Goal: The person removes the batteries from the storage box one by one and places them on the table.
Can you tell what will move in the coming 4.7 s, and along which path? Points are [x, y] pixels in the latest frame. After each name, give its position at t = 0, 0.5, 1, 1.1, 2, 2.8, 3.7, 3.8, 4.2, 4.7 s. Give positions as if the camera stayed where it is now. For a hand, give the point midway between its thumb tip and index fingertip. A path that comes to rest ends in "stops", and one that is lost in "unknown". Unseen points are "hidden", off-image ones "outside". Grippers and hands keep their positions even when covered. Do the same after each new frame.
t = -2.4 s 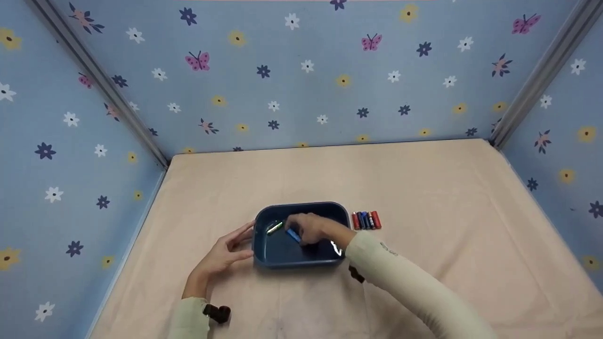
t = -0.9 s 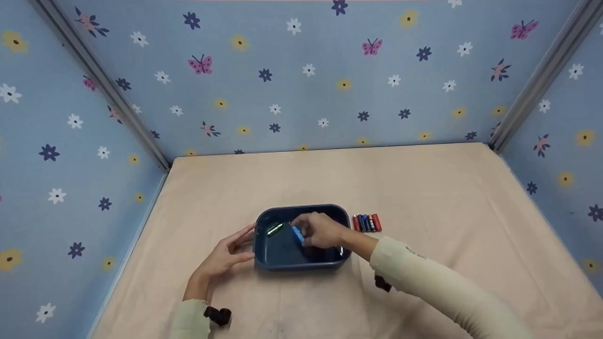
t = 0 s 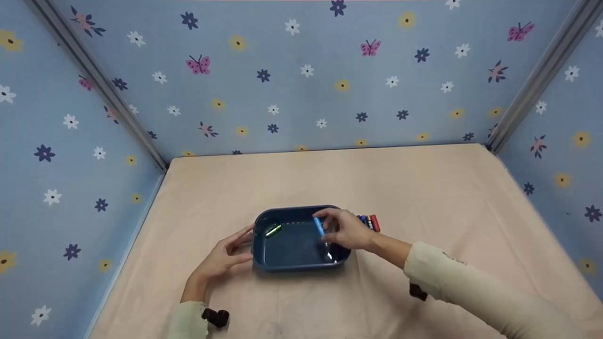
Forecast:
light blue battery: [319, 227] [340, 218] [366, 214] [371, 215] [382, 222] stops
right hand: [310, 224] [331, 214] [358, 211] [363, 211] [374, 219] [371, 218] [361, 203] [358, 202] [341, 199] [320, 197]

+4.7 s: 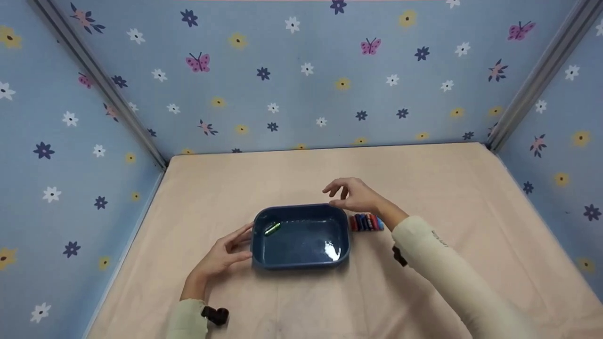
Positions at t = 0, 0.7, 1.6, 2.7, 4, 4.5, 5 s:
green battery: [272, 228] [272, 228] [272, 228] [273, 230] [271, 243] stops
right hand: [319, 195] [284, 206] [270, 226] [271, 228] [266, 238] stops

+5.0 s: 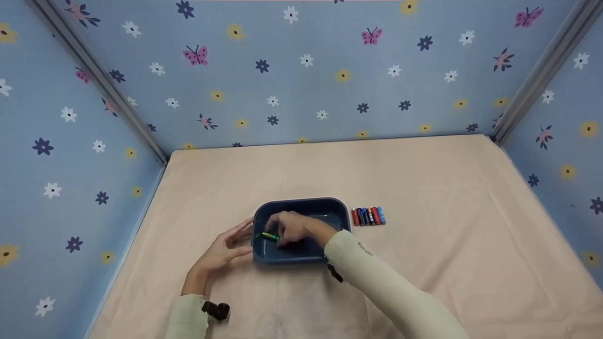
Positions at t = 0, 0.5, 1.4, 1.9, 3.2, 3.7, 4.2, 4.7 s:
green battery: [270, 236] [270, 236] [273, 238] [275, 239] [293, 234] [308, 228] [323, 223] [346, 208]
right hand: [266, 233] [263, 233] [266, 234] [267, 236] [287, 232] [300, 225] [314, 221] [338, 205]

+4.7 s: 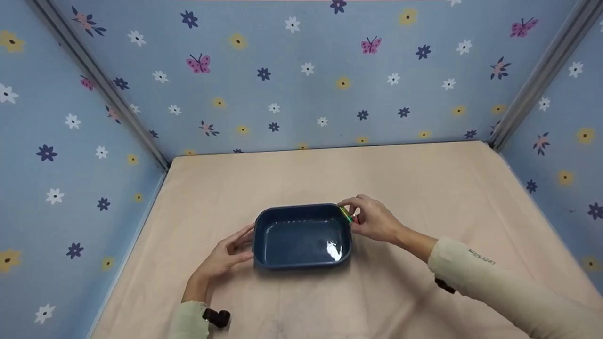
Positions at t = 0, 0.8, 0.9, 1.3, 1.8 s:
green battery: [347, 214] [379, 205] [379, 207] [382, 213] [387, 217]
right hand: [339, 211] [371, 201] [373, 203] [376, 210] [382, 214]

